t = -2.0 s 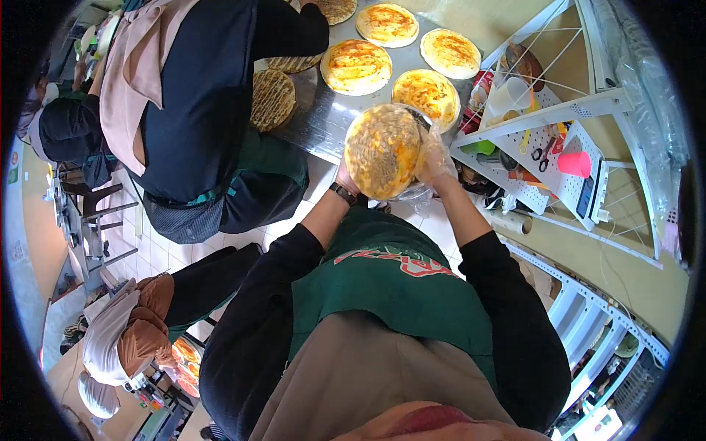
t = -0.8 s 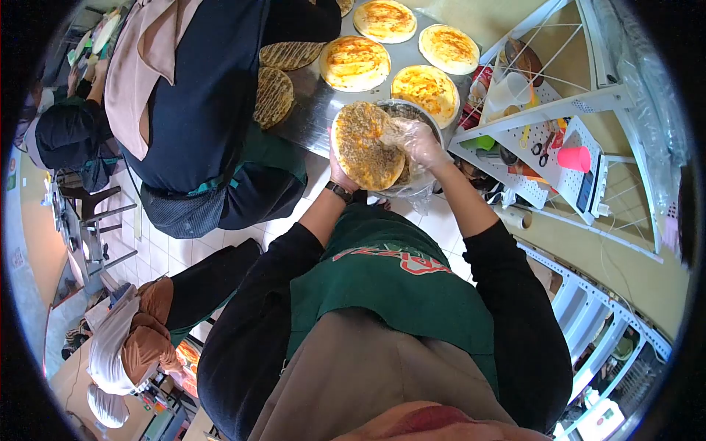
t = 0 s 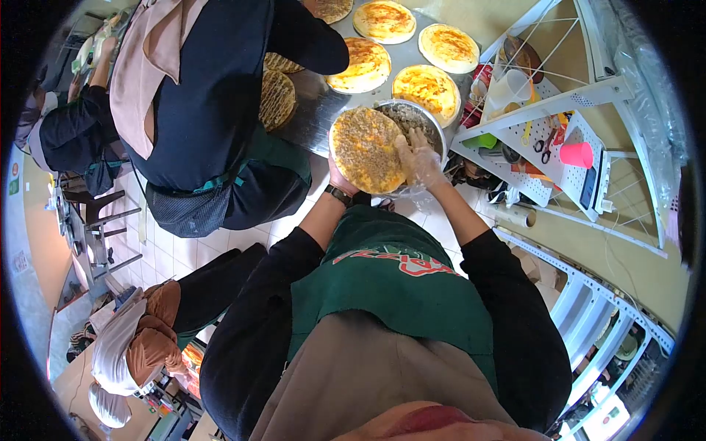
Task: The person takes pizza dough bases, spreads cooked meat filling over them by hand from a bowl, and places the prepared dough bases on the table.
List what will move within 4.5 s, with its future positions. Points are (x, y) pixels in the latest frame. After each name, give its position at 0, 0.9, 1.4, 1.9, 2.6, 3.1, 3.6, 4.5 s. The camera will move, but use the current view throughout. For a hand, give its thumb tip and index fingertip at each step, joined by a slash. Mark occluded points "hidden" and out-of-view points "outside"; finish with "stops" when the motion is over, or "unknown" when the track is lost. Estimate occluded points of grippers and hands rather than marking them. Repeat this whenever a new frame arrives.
round pizza base with sauce and meat: (368, 150) (374, 141) hidden hidden (369, 149) (365, 148) (361, 146) (383, 162)
right hand: (397, 143)/(408, 129) (434, 130)/(402, 132) (432, 110)/(394, 116) (406, 155)/(404, 147) (402, 131)/(402, 126) (408, 142)/(410, 143) (413, 141)/(400, 117) (350, 124)/(359, 107)

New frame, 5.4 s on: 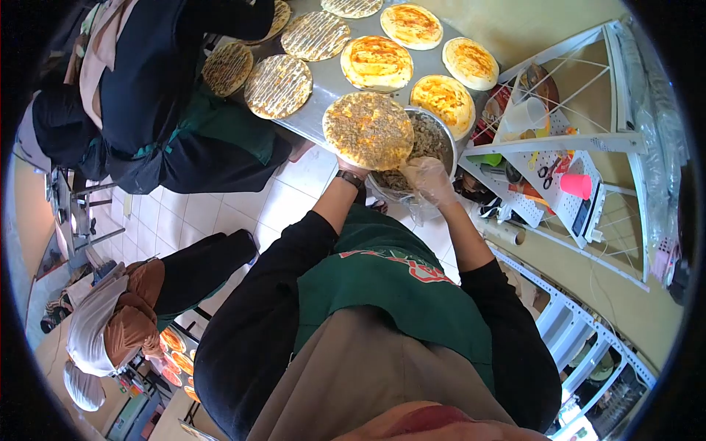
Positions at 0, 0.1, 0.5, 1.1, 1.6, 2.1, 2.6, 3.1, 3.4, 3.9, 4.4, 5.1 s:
round pizza base with sauce and meat: (367, 131) (352, 132) (323, 119) (338, 128) (340, 115) stops
metal bowl of meat filling: (414, 152) (414, 152) (414, 152) (414, 152) (414, 152) (413, 164) (410, 167) (423, 158) stops
left hand: (337, 129)/(361, 117) (321, 132)/(346, 117) (292, 119)/(314, 99) (306, 156)/(333, 140) (348, 161)/(359, 164) (368, 166)/(368, 156) (365, 171)/(365, 162) (372, 142)/(370, 138) (336, 53)/(337, 67) (344, 44)/(358, 52) unknown
right hand: (404, 168)/(408, 169) (408, 166)/(419, 172) (413, 171)/(424, 168) (416, 159)/(426, 157) (424, 137)/(424, 132) (390, 98)/(391, 96) (393, 106)/(394, 103) (398, 150)/(413, 124) (408, 141)/(409, 131) (416, 154)/(430, 132) (420, 153)/(423, 143) (419, 147)/(420, 142)

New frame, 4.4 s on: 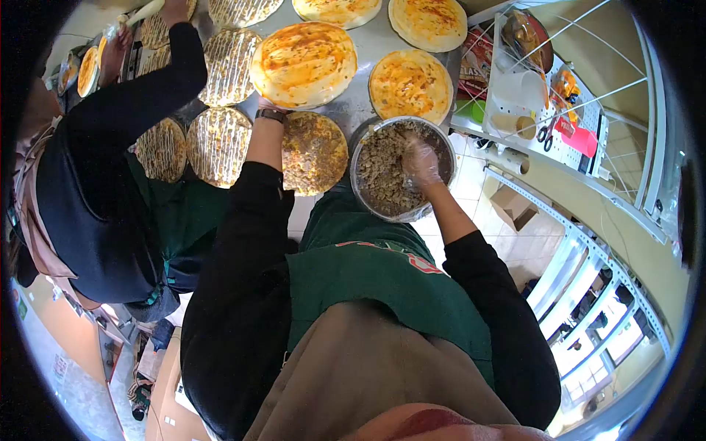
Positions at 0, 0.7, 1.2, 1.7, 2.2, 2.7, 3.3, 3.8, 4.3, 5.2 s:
round pizza base with orange sauce: hidden hidden hidden hidden hidden hidden hidden (386, 188) (348, 201) (380, 181)
right hand: (401, 155)/(402, 141) (400, 159)/(399, 151) (405, 162)/(397, 155) (394, 177)/(390, 162) (396, 211)/(397, 182) (394, 197)/(392, 172) (402, 207)/(406, 187) (454, 166)/(414, 152) (401, 167)/(394, 148) (412, 186)/(411, 165)

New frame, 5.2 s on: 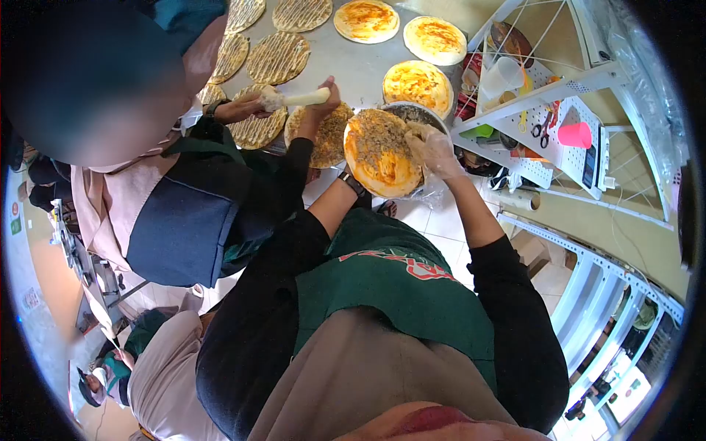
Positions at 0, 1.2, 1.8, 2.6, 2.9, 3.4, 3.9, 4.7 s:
right hand: (407, 140)/(407, 127) (428, 138)/(419, 137) (424, 128)/(419, 122) (419, 140)/(414, 136) (410, 136)/(410, 126) (405, 160)/(409, 136) (405, 144)/(412, 127) (425, 134)/(422, 128)

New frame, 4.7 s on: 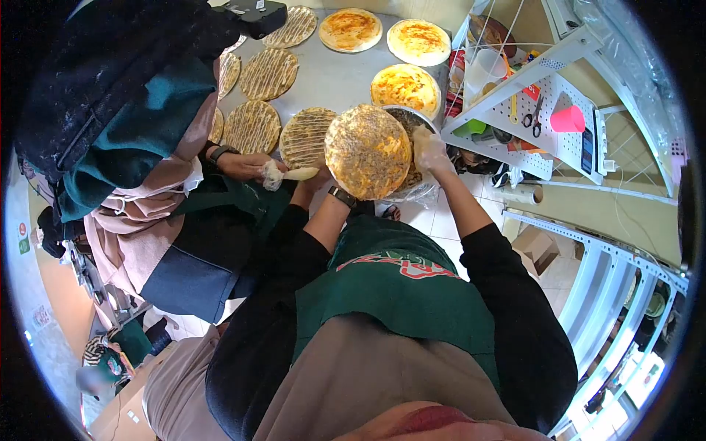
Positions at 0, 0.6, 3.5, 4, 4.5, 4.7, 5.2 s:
round pizza base with orange sauce: hidden hidden hidden hidden hidden (371, 146) (334, 117)
right hand: (413, 135)/(411, 130) (402, 149)/(404, 142) (388, 159)/(383, 159) (379, 167)/(381, 165) (376, 120)/(351, 108) (373, 99)/(357, 81) (405, 141)/(396, 135)

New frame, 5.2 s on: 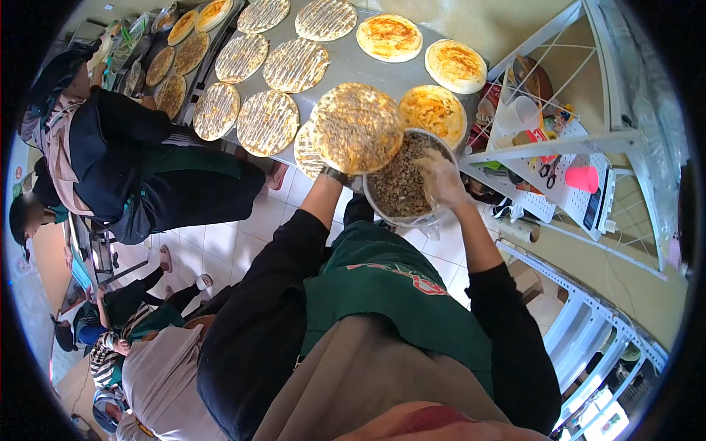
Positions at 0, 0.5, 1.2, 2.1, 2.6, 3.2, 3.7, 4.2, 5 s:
round pizza base with orange sauce: (357, 128) (361, 85) stops
round pizza base with orange sauce: (389, 37) (389, 37) (389, 37) (389, 37) (389, 37) (394, 33) (386, 37) (340, 52) (348, 164)
left hand: (331, 117)/(353, 106) (333, 82)/(353, 72) (352, 120)/(354, 117) (410, 207)/(399, 206) (347, 34)/(351, 42) (362, 17)/(377, 22) (367, 19)/(382, 20) (321, 48)/(340, 46) (337, 151)/(353, 146)
right hand: (426, 171)/(417, 163) (420, 181)/(417, 172) (426, 158)/(432, 150) (389, 181)/(400, 145) (405, 172)/(401, 160) (401, 171)/(400, 154) (407, 185)/(413, 163) (418, 163)/(417, 143) (407, 184)/(408, 162)

